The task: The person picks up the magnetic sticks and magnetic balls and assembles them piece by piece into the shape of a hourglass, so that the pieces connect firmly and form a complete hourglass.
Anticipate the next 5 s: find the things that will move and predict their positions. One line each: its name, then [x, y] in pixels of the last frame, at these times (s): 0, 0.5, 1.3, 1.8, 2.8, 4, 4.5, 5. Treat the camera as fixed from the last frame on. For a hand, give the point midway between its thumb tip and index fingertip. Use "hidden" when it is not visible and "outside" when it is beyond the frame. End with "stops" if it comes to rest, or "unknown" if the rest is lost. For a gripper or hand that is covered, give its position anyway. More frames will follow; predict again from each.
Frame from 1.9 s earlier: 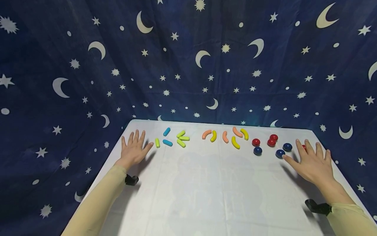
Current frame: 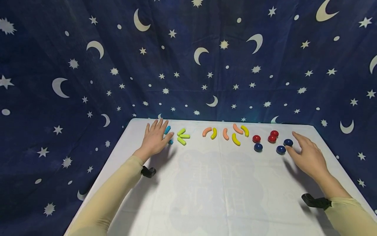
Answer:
curved pink magnetic stick: [206, 131] [206, 131] [206, 131] [207, 130] [205, 131] [202, 157] stops
dark blue magnetic ball: [281, 150] [281, 150] [281, 150] [281, 149] [281, 150] [220, 159] [215, 159] [214, 159]
left hand: [171, 126] [185, 131] [203, 132] [207, 130] [207, 132] [203, 160] stops
right hand: [293, 139] [290, 147] [288, 151] [288, 151] [287, 151] [221, 160] [216, 160] [215, 161]

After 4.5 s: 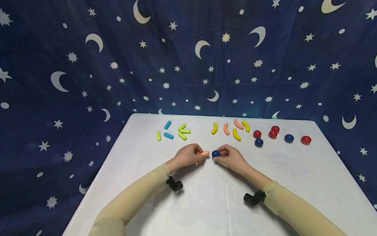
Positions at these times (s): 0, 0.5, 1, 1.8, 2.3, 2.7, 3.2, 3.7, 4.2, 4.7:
curved pink magnetic stick: [204, 153] [205, 155] [205, 156] [202, 167] [196, 164] stops
curved pink magnetic stick: [226, 129] [226, 129] [226, 129] [226, 129] [226, 129] [226, 129] [225, 130] [221, 133] [218, 147] [220, 153]
dark blue magnetic ball: [216, 154] [215, 155] [214, 156] [210, 156] [206, 157] stops
right hand: [217, 156] [216, 156] [216, 157] [211, 157] [216, 150] [230, 129] [229, 128] [223, 132] [220, 148] [221, 156]

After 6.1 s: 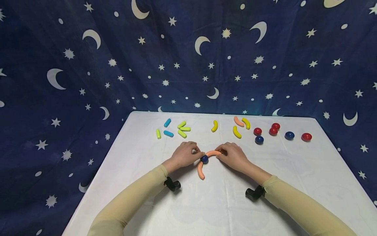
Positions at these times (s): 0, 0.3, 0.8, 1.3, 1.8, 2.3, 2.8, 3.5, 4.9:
curved pink magnetic stick: [200, 171] [206, 178] [206, 179] [204, 179] stops
dark blue magnetic ball: [204, 159] [204, 164] [204, 165] stops
dark blue magnetic ball: [259, 140] [259, 140] [259, 140] [259, 140] [259, 140] [259, 140] [260, 140] [256, 142] [219, 155]
right hand: [217, 155] [212, 154] [211, 154] [218, 152] [256, 137] [264, 139] [262, 139] [258, 143] [219, 157]

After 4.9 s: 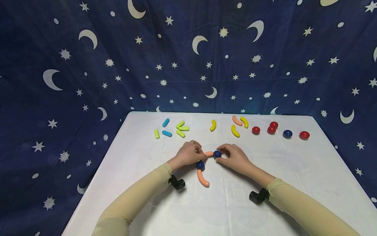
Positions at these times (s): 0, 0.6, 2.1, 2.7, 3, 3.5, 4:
curved pink magnetic stick: [201, 180] [214, 184] stops
curved pink magnetic stick: [207, 155] [204, 162] stops
curved pink magnetic stick: [236, 121] [236, 121] [236, 120] [234, 118] [234, 118] [229, 130] [232, 152]
dark blue magnetic ball: [200, 166] [205, 172] stops
dark blue magnetic ball: [217, 155] [213, 153] stops
right hand: [218, 156] [214, 154] [239, 121] [238, 120] [237, 119] [230, 131] [234, 153]

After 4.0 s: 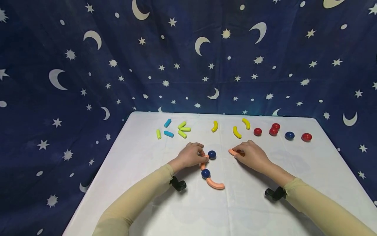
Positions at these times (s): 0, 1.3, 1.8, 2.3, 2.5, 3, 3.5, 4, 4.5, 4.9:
curved pink magnetic stick: [215, 185] [215, 185] [215, 186] [215, 186] [215, 186] [223, 187] [226, 187] [230, 184] stops
curved pink magnetic stick: [203, 164] [203, 164] [203, 164] [204, 164] [204, 164] [204, 169] [204, 171] [206, 173] [207, 177] [206, 177]
curved pink magnetic stick: [234, 153] [235, 150] [225, 153] [222, 154] [223, 154] [218, 154] [217, 154] [216, 153] [213, 154] [213, 154]
dark blue magnetic ball: [206, 174] [205, 174] [205, 174] [206, 174] [206, 174] [211, 179] [213, 180] [216, 181] [219, 183] [219, 183]
dark blue magnetic ball: [212, 155] [212, 155] [212, 155] [212, 155] [212, 155] [208, 157] [207, 159] [206, 161] [205, 164] [205, 164]
right hand: [235, 154] [237, 152] [227, 155] [223, 155] [224, 156] [219, 155] [221, 156] [218, 154] [216, 153] [246, 139]

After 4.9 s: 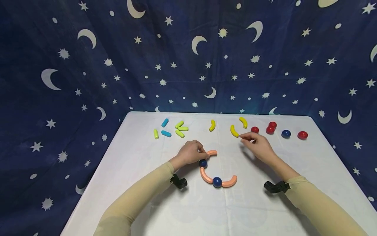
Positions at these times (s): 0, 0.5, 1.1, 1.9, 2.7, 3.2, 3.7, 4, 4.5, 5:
curved pink magnetic stick: [230, 183] [231, 183] [230, 183] [231, 182] [231, 182] [230, 182] [230, 182] [231, 181] [231, 179] [230, 175]
dark blue magnetic ball: [286, 134] [286, 134] [287, 134] [278, 134] [227, 151] [222, 153] [220, 154] [218, 152] stops
right hand: [243, 138] [291, 131] [292, 133] [282, 134] [228, 152] [223, 155] [222, 155] [219, 153] [230, 163] [231, 175]

